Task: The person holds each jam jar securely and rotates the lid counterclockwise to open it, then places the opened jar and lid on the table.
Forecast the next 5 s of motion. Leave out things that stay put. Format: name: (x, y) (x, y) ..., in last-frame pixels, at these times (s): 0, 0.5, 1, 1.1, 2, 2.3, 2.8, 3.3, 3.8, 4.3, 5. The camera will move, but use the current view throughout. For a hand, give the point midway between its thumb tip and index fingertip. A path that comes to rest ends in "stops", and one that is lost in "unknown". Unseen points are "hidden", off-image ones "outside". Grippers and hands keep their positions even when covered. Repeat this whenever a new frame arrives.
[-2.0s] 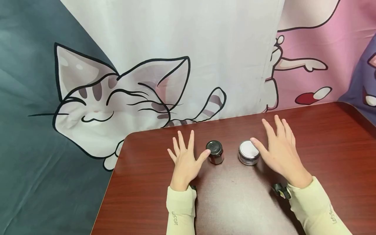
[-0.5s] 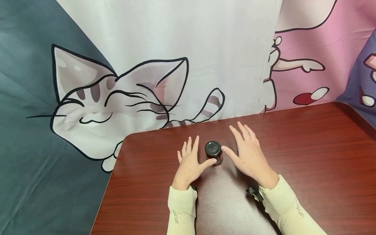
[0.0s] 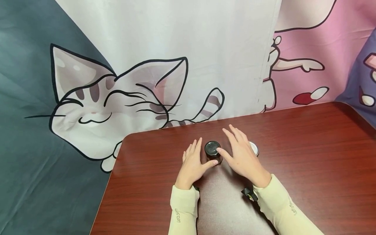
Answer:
left hand: (209, 150) (209, 151) (212, 154) (212, 153) (214, 157) (213, 157) (213, 156) (214, 154) stops
right hand: (221, 139) (216, 144) (212, 147) stops

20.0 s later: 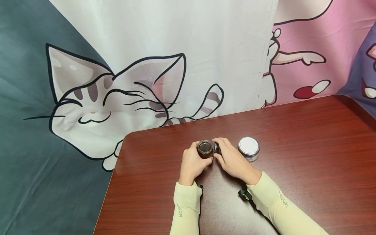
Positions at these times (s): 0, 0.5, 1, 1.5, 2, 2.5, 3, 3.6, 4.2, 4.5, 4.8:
right hand: (213, 147) (215, 149) (215, 149) (215, 150) (216, 151) (217, 151) (218, 152) (219, 152) stops

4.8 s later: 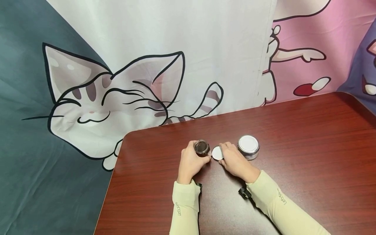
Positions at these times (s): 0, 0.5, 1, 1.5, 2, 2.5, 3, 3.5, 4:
left hand: (204, 150) (204, 150) (204, 151) (204, 151) (203, 147) (203, 144) (204, 143) stops
right hand: (220, 153) (220, 152) (220, 151) (219, 152) (218, 152) (216, 150) (217, 147) (217, 147) (221, 143)

